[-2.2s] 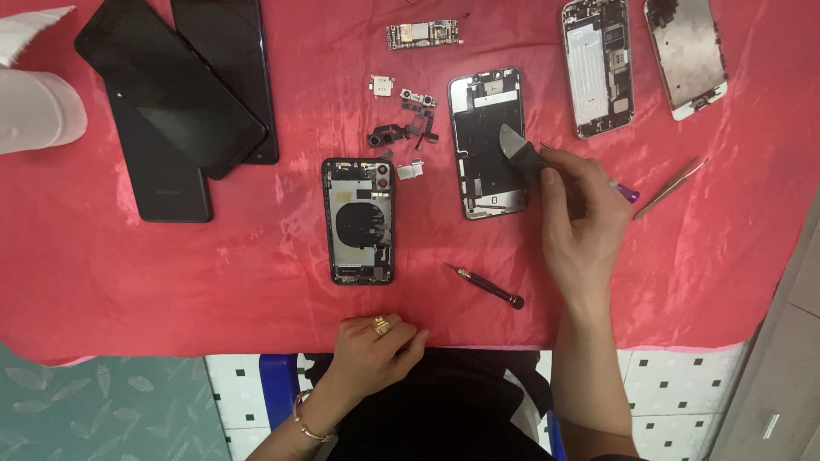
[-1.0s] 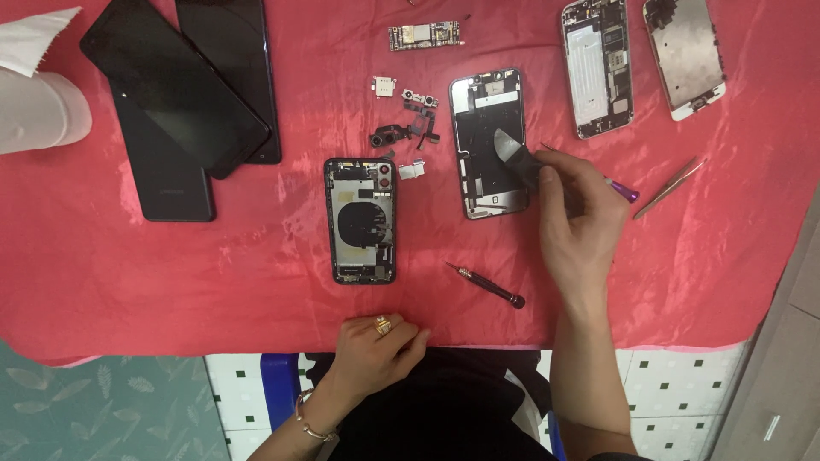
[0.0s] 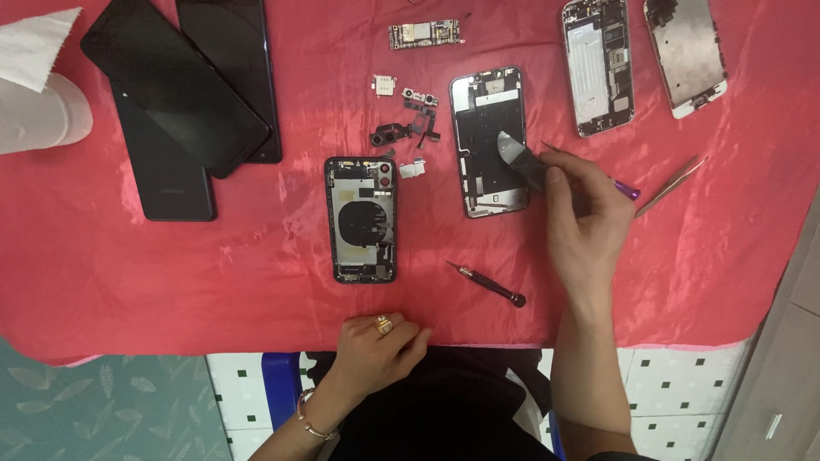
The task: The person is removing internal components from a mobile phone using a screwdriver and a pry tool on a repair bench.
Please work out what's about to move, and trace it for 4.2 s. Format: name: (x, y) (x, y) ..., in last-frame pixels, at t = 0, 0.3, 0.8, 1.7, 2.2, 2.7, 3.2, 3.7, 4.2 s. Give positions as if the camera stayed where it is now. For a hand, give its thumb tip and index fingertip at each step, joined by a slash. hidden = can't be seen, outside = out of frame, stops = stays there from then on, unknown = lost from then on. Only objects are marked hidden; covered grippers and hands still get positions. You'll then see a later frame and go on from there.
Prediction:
black-handled pry knife: (534, 170) (529, 167) (534, 166) (538, 166) (566, 175) (550, 191) stops
left hand: (428, 327)/(410, 339) (428, 326)/(409, 339) (427, 327)/(407, 340) (428, 328)/(408, 343) (427, 332)/(409, 345) (329, 323)/(323, 335) outside outside/(319, 430) outside
right hand: (558, 172)/(544, 156) (552, 166)/(537, 153) (558, 166)/(540, 153) (563, 167)/(547, 153) (575, 187)/(572, 163) (538, 256)/(545, 227) (512, 435)/(507, 392) unknown

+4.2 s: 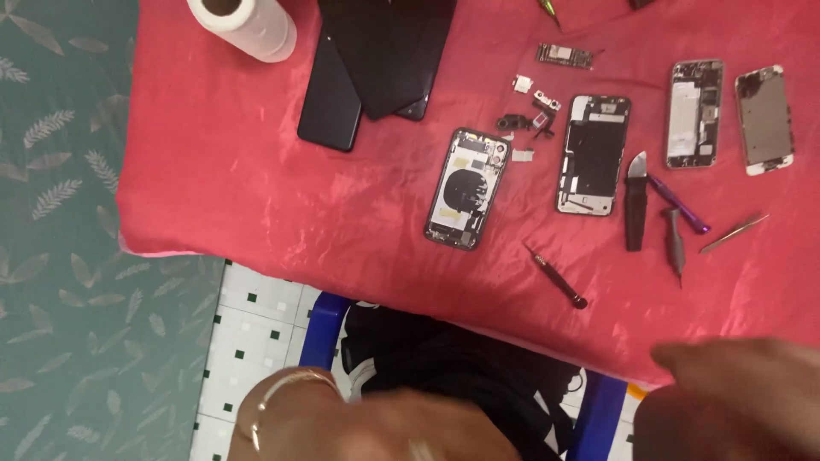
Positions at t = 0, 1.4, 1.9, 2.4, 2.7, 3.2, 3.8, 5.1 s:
black phone housing with charging coil: (468, 188) (473, 155) (485, 153) (491, 153) (490, 154) (507, 168) (515, 180) (515, 187)
black precision screwdriver: (556, 277) (551, 268) (576, 278) (598, 278) (595, 290) (551, 303) (528, 304) (526, 314)
left hand: (357, 418)/(464, 375) (423, 158)/(498, 137) (420, 168)/(503, 151) (422, 162)/(517, 156) (423, 161)/(515, 148) (456, 182)/(534, 167) (463, 198)/(542, 185) (471, 233)/(515, 180)
right hand: (692, 399)/(651, 325) (541, 265)/(552, 240) (565, 275)/(565, 257) (592, 275)/(585, 258) (581, 301)/(587, 265) (533, 302)/(534, 277) (514, 301)/(511, 277) (525, 314)/(516, 294)

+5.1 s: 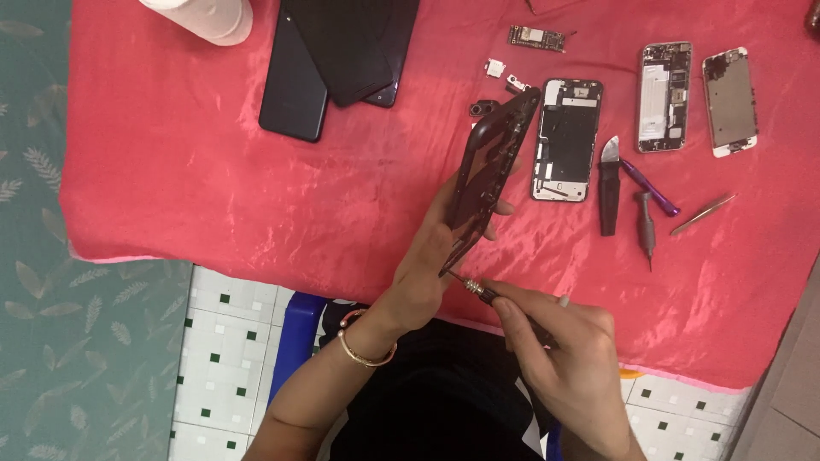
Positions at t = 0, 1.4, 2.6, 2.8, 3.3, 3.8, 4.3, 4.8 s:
black phone housing with charging coil: (487, 177) (486, 180) (495, 176) (494, 172) (492, 171) (492, 169) (496, 165) (498, 159)
black precision screwdriver: (502, 306) (509, 302) (523, 293) (524, 291) (525, 287) (525, 284) (523, 283) (518, 289)
left hand: (441, 226)/(486, 170) (451, 214)/(498, 177) (461, 210)/(496, 166) (461, 204)/(502, 163) (461, 201)/(506, 171) (463, 199)/(504, 167) (459, 200)/(498, 160) (453, 197)/(495, 154)
right hand: (500, 307)/(491, 287) (498, 308)/(491, 291) (504, 298)/(505, 274) (498, 300)/(504, 274) (507, 291)/(507, 268) (502, 292)/(506, 268) (505, 288)/(502, 270) (498, 294)/(497, 273)

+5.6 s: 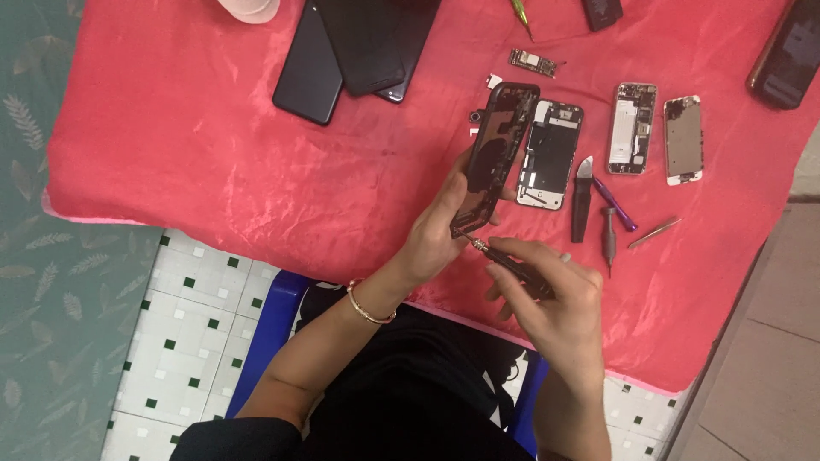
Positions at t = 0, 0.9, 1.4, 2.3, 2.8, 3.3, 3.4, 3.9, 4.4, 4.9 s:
black phone housing with charging coil: (495, 158) (491, 156) (489, 152) (435, 153) stops
black precision screwdriver: (507, 262) (509, 259) (510, 256) (546, 245) (564, 241) (580, 244) (571, 251) (557, 258) (546, 262) (520, 251)
left hand: (456, 183)/(489, 149) (456, 170)/(491, 144) (452, 162)/(504, 164) (508, 203)/(514, 181) (548, 180)/(552, 187) (572, 154)/(563, 157) (569, 151)/(561, 150) (557, 134)/(569, 135) (550, 131)/(561, 120) (507, 141)/(510, 133)
right hand: (491, 264)/(489, 244) (493, 255)/(493, 240) (495, 251)/(497, 238) (542, 233)/(552, 223) (575, 216)/(585, 206) (587, 213)/(597, 206) (580, 218)/(588, 210) (571, 211)/(575, 206) (560, 213)/(566, 209) (562, 217)/(566, 210)

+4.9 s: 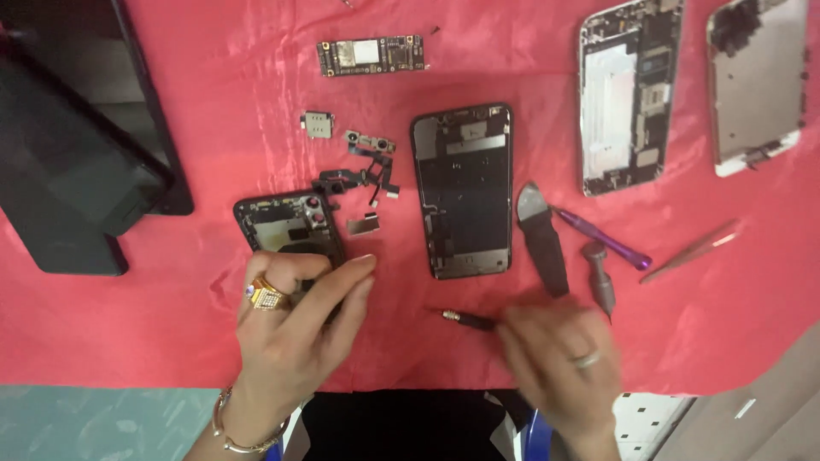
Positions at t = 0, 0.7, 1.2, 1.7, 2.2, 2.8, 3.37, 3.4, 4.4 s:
black-handled pry knife: (542, 239) (551, 250) (558, 283) (544, 283) (540, 275) (535, 280) (541, 270) (541, 271) (550, 263)
left hand: (365, 274)/(364, 262) (230, 316)/(217, 299) (249, 318)/(230, 307) (246, 322)/(234, 317) stops
right hand: (505, 325)/(510, 317) (554, 272)/(579, 255) (555, 295)/(577, 282) (555, 290)/(579, 277) (551, 284)/(575, 268) (542, 289)/(566, 274) (557, 276)/(576, 264) (554, 279)/(575, 266) (555, 279)/(586, 250)

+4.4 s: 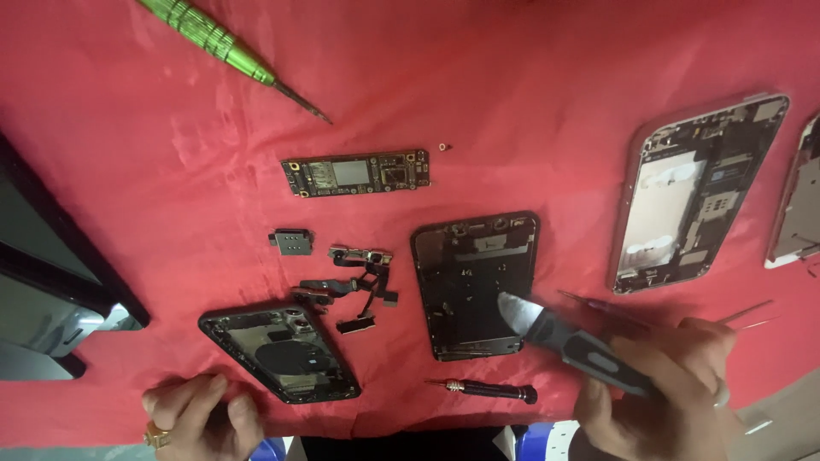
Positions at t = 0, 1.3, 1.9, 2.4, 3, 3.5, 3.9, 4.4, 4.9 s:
black-handled pry knife: (574, 344) (524, 349) (542, 354) (522, 351) (526, 358) (549, 356) stops
left hand: (234, 388)/(222, 381) (236, 383)/(231, 379) (238, 383)/(232, 378) (238, 382)/(232, 376) stops
right hand: (583, 375)/(621, 347) (542, 378)/(565, 371) (552, 383)/(576, 370) (542, 381)/(564, 372) (550, 380)/(563, 382) (564, 381)/(584, 377) (573, 384)/(591, 387) (562, 385)/(585, 378) (570, 381)/(601, 381)

